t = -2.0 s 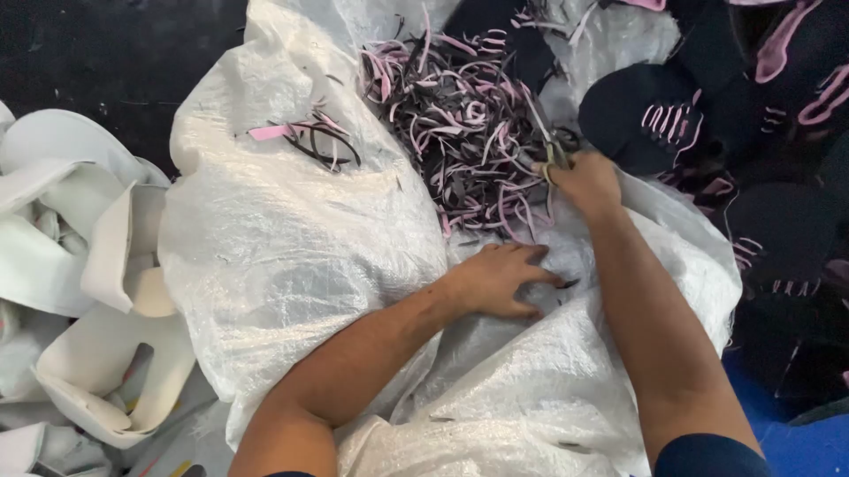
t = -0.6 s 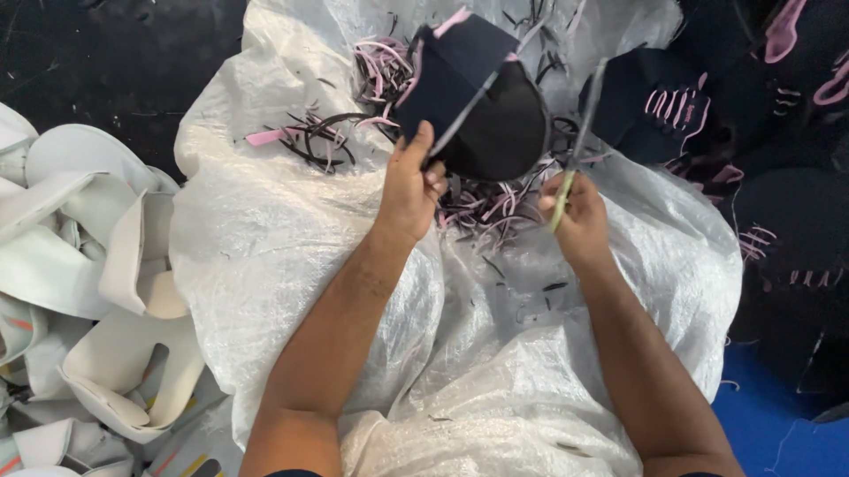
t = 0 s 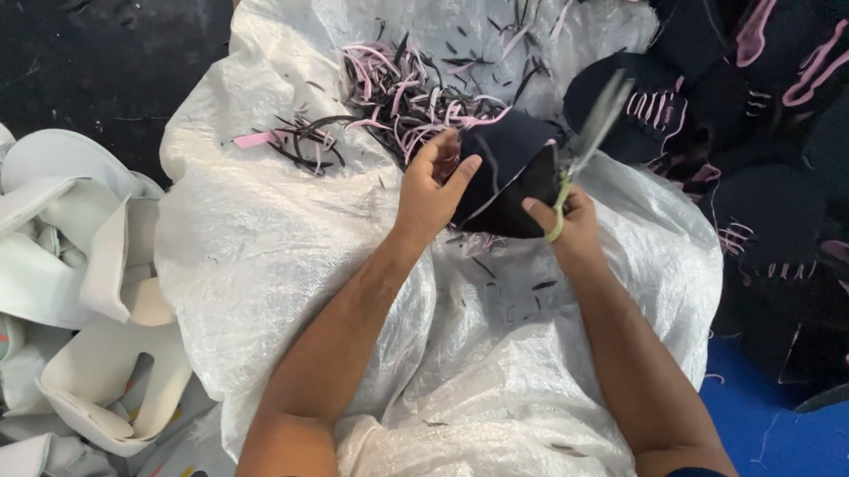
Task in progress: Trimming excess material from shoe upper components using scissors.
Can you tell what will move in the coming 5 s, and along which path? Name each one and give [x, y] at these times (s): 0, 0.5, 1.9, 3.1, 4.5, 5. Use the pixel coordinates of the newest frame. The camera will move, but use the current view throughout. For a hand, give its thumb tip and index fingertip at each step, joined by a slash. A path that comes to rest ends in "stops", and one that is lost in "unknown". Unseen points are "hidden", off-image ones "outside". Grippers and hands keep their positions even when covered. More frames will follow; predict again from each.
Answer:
scissors with yellow-green handles: [573, 170] [569, 173] [485, 211] [487, 213] [502, 202] [506, 199]
navy shoe upper with pink laces: [507, 170] [506, 199] [444, 130] [426, 117] [479, 134] [483, 138]
left hand: [474, 160]/[451, 128] [504, 224]/[503, 213] [375, 122]/[403, 112] [362, 121]/[387, 105] [440, 142]/[440, 121] [448, 146]/[448, 124]
right hand: [530, 205]/[537, 190] [533, 201]/[534, 183] [481, 249]/[509, 240] [481, 260]/[505, 245] [487, 247]/[505, 239] [490, 243]/[509, 237]

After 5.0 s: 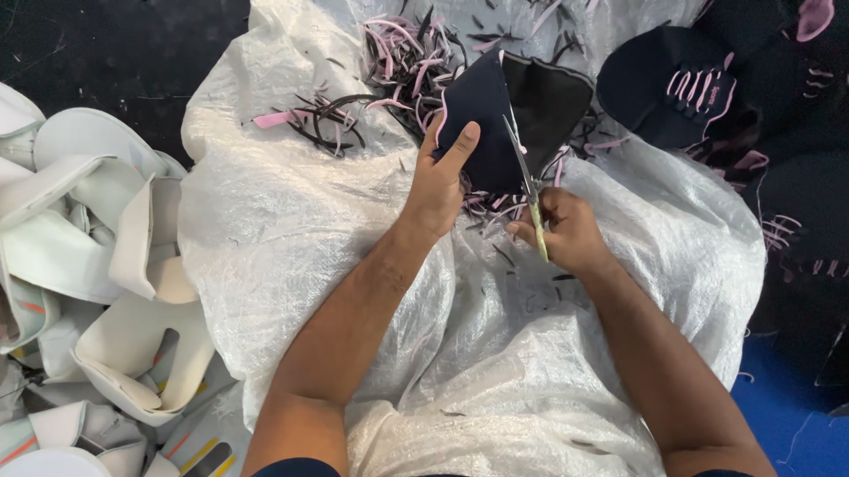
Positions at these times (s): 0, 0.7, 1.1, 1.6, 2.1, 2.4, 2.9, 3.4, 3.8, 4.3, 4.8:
scissors with yellow-green handles: [528, 184] [535, 178] [524, 186] [531, 186] [535, 182] [540, 179] [530, 184] [520, 195] [552, 165] [568, 168] [601, 148]
navy shoe upper with pink laces: [505, 119] [486, 104] [506, 118] [510, 125] [512, 125] [520, 129] [496, 140] [459, 89] [508, 88] [494, 95] [549, 156]
left hand: [469, 128]/[470, 104] [458, 120]/[465, 103] [464, 123]/[470, 107] [479, 128]/[476, 108] [485, 131]/[487, 112] [499, 142]/[502, 124] [451, 120]/[495, 127] [447, 112]/[456, 126] [516, 158]/[517, 141] [404, 113]/[452, 117] [462, 134]/[495, 149]
right hand: [510, 230]/[530, 224] [514, 218]/[528, 214] [506, 236]/[525, 223] [510, 225]/[527, 216] [513, 221]/[528, 216] [518, 213]/[529, 214] [512, 218]/[539, 218] [511, 244]/[523, 229] [526, 202]/[533, 206] [537, 189]/[543, 195] [559, 182]/[559, 185]

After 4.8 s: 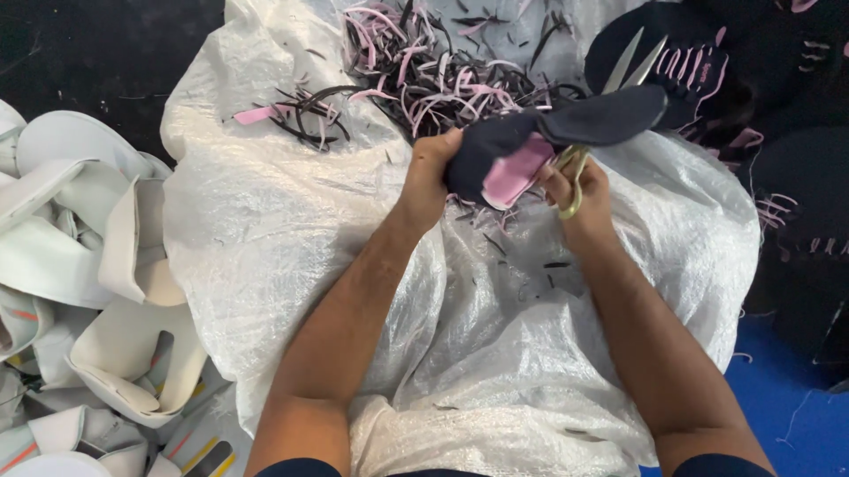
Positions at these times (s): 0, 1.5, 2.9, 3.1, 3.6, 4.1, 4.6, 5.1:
scissors with yellow-green handles: [590, 133] [600, 134] [566, 151] [578, 137] [573, 138] [516, 200] [518, 194] [509, 203]
navy shoe upper with pink laces: [537, 143] [542, 120] [492, 178] [499, 164] [496, 158] [412, 127] [433, 130] [427, 142]
left hand: [446, 124]/[481, 138] [472, 127]/[491, 140] [490, 135]/[466, 123] [484, 134]/[455, 124] [493, 142]/[457, 138] [375, 85]/[373, 82] [402, 89]/[401, 96] [412, 102]/[395, 100]
right hand: [548, 169]/[549, 172] [560, 153]/[554, 161] [517, 201]/[518, 185] [535, 171]/[540, 166] [536, 169]/[537, 158] [526, 261]/[493, 244] [502, 245]/[505, 244] [517, 261]/[491, 245]

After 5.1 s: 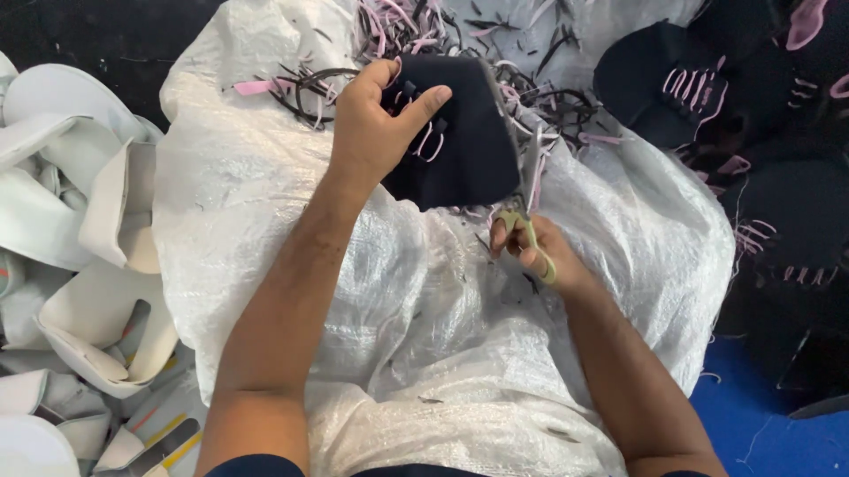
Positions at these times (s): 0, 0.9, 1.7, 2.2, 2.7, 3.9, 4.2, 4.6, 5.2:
scissors with yellow-green handles: [524, 203] [513, 195] [514, 193] [513, 193] [507, 192] [513, 193] [518, 193] stops
navy shoe upper with pink laces: [451, 133] [448, 131] [449, 137] [450, 136] [457, 129] [460, 89] [462, 95] [466, 100] [469, 98]
left hand: [443, 91]/[423, 87] [453, 108]/[415, 75] [456, 111]/[423, 82] [454, 108]/[418, 74] [451, 93]/[435, 91] [487, 129]/[464, 88] [486, 126]/[464, 85] [493, 137]/[474, 94] [498, 143]/[471, 95]
right hand: [528, 261]/[499, 244] [500, 240]/[500, 230] [499, 230]/[504, 232] [495, 230]/[503, 234] [489, 232]/[500, 232] [488, 241]/[518, 226] [497, 238]/[511, 231] [508, 243]/[508, 238] [503, 234]/[508, 235]

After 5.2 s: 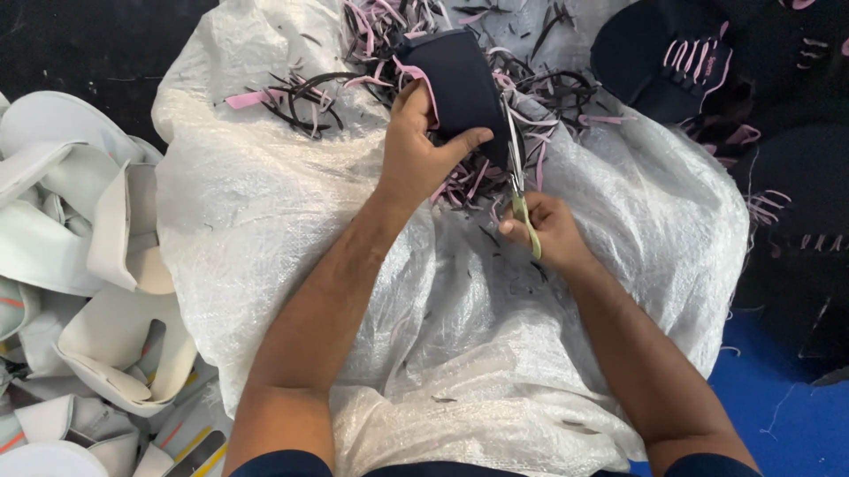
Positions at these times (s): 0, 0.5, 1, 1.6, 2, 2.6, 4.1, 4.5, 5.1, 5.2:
scissors with yellow-green handles: [517, 183] [533, 172] [516, 185] [532, 172] [512, 182] [557, 158] [532, 189] [522, 183] [520, 185] [531, 176]
navy shoe upper with pink laces: [456, 90] [444, 81] [457, 89] [436, 78] [438, 76] [448, 96] [442, 114] [439, 114] [449, 117] [449, 106]
left hand: [489, 134]/[457, 87] [479, 122]/[446, 81] [488, 133]/[458, 89] [466, 113]/[440, 71] [467, 112]/[439, 69] [424, 81]/[419, 89] [411, 75]/[404, 65] [417, 79]/[404, 69] [420, 76]/[416, 73] [414, 70]/[412, 75]
right hand: [502, 225]/[508, 225] [509, 209]/[515, 213] [498, 228]/[509, 224] [506, 207]/[512, 215] [494, 226]/[506, 220] [527, 187]/[530, 204] [529, 238]/[512, 233] [500, 222]/[508, 228] [504, 222]/[508, 227] [509, 216]/[512, 224]

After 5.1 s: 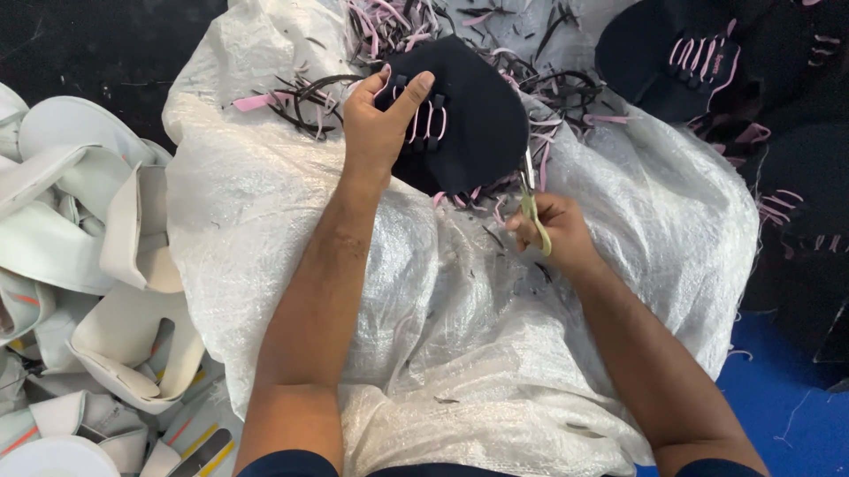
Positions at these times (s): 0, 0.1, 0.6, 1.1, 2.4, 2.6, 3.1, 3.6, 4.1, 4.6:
scissors with yellow-green handles: [528, 184] [539, 175] [535, 184] [548, 177] [564, 165] [568, 166] [567, 157] [594, 151] [585, 148] [584, 150]
navy shoe upper with pink laces: [454, 117] [454, 106] [457, 111] [465, 118] [498, 98] [501, 96] [499, 96] [526, 137] [522, 140] [509, 102]
left hand: [424, 76]/[421, 74] [419, 71]/[417, 76] [422, 73]/[422, 76] [427, 80]/[425, 82] [471, 126]/[460, 87] [471, 121]/[461, 84] [470, 123]/[456, 84] [515, 235]/[511, 184] [517, 197]/[511, 177] [499, 192]/[500, 171]
right hand: [511, 222]/[516, 227] [516, 215]/[520, 224] [515, 227]/[516, 229] [537, 220]/[523, 217] [542, 206]/[532, 214] [565, 213]/[532, 211] [535, 192]/[532, 205] [562, 174]/[555, 187] [559, 177]/[545, 188] [547, 182]/[544, 194]

